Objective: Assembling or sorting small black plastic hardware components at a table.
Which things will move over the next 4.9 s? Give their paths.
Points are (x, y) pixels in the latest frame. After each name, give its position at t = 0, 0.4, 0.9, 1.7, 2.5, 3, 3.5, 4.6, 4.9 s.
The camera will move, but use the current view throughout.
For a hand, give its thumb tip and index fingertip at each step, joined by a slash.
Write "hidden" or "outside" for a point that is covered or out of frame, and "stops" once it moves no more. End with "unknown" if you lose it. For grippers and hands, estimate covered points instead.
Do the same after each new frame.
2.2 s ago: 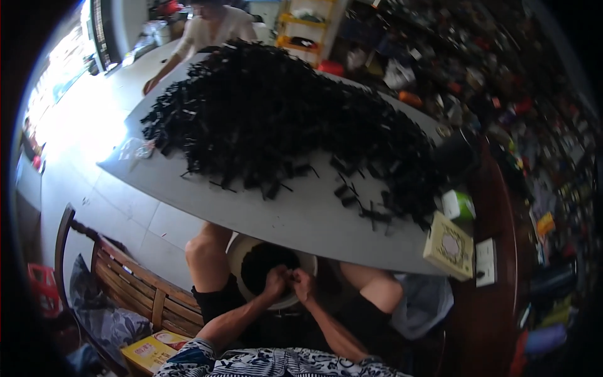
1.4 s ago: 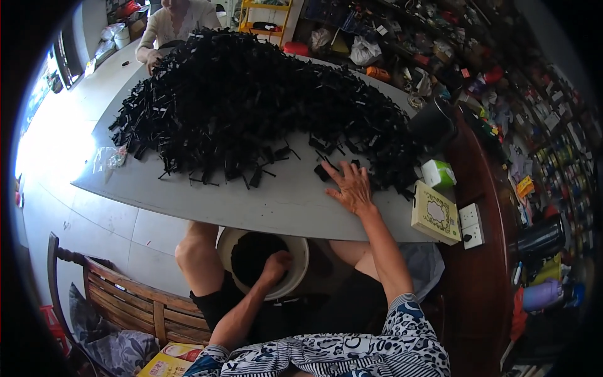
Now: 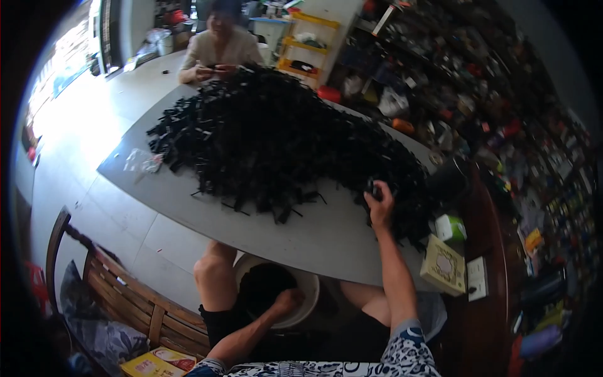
handful of black plastic parts: (375, 191) (378, 190) (376, 189) (356, 221) (355, 222) (354, 254) (307, 300) (300, 294) (307, 297)
black plastic part with thin stem: hidden hidden hidden (337, 246) (310, 242) (303, 259) (290, 296) hidden hidden
left hand: (299, 303)/(301, 298) (298, 304)/(300, 300) (297, 303)/(299, 299) (310, 266)/(322, 268) (305, 239)/(308, 234) (298, 257)/(299, 252) (288, 298)/(291, 293) (290, 288)/(291, 285) (290, 299)/(295, 291)
right hand: (362, 197)/(367, 187) (391, 179)/(388, 177) (388, 177)/(381, 176) (379, 220)/(369, 217) (372, 218)/(369, 214) (363, 250)/(354, 247) (298, 302)/(304, 303) (293, 296)/(296, 286) (302, 296)/(298, 290)

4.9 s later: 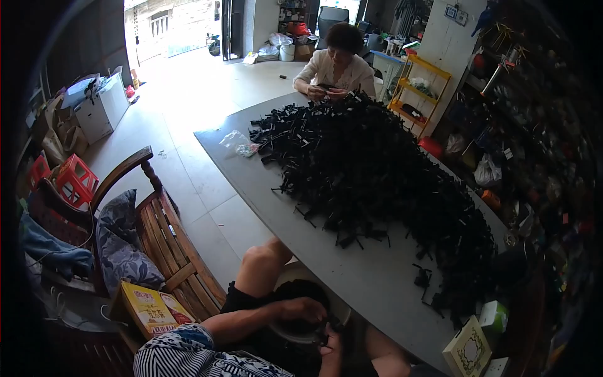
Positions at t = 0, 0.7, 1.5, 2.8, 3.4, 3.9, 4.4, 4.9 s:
handful of black plastic parts: (332, 328) (335, 325) (327, 324) (321, 332) (319, 326) (317, 324) (323, 325) (316, 327)
left hand: (315, 320)/(324, 315) (316, 314)/(314, 316) (319, 318)/(315, 316) (316, 308)/(315, 308) (314, 320)/(316, 319) (314, 318)/(315, 316) (312, 315)/(315, 313) (307, 322)/(309, 320)
right hand: (328, 324)/(328, 317) (324, 322)/(330, 317) (318, 321)/(326, 314) (327, 322)/(327, 321) (314, 321)/(316, 323) (306, 320)/(310, 321) (316, 320)/(317, 320) (312, 324)/(310, 322)

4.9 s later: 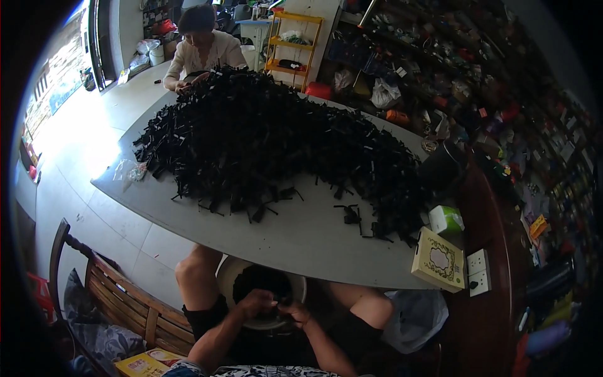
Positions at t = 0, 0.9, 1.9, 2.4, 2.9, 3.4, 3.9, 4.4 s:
left hand: (274, 304)/(275, 301) (273, 297)/(273, 299) (283, 298)/(282, 294) (274, 283)/(271, 286) (281, 295)/(280, 298) (279, 296)/(278, 299) (278, 295)/(276, 295) (270, 296)/(275, 289)

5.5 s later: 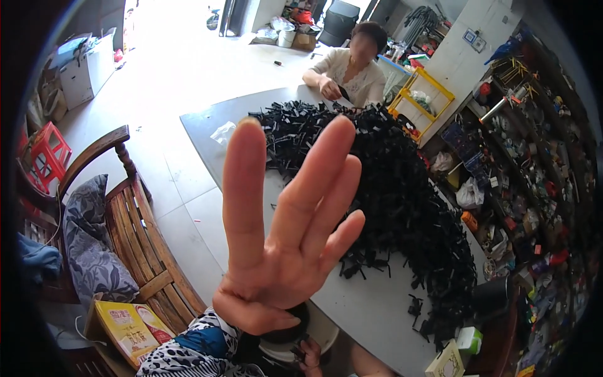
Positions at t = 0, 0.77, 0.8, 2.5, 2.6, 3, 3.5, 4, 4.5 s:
left hand: (318, 323)/(236, 121) (328, 285)/(242, 111) (325, 286)/(237, 110) unknown

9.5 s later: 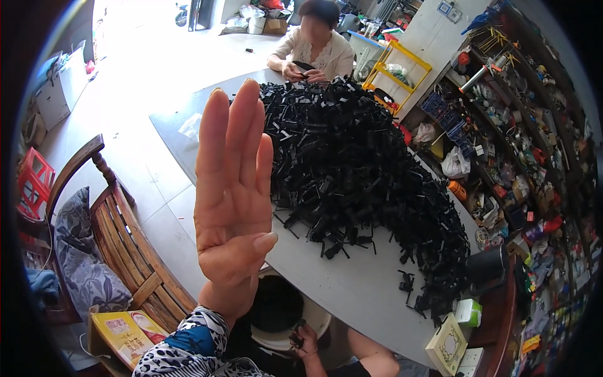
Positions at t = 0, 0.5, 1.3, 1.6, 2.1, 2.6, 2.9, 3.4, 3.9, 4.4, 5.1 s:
handful of black plastic parts: (297, 338) (296, 338) (300, 337) (299, 332) (296, 336) (300, 328) (300, 326) (295, 328) (302, 332) (308, 335) (301, 336)
right hand: (300, 327)/(298, 326) (300, 326)/(297, 324) (302, 328)/(302, 327) (306, 326)/(303, 322) (306, 329)/(295, 327) (298, 325)/(298, 320) (294, 324)/(299, 322) (292, 326)/(298, 325) (311, 322)/(306, 320) (316, 324)/(313, 325) (309, 327)/(306, 326)

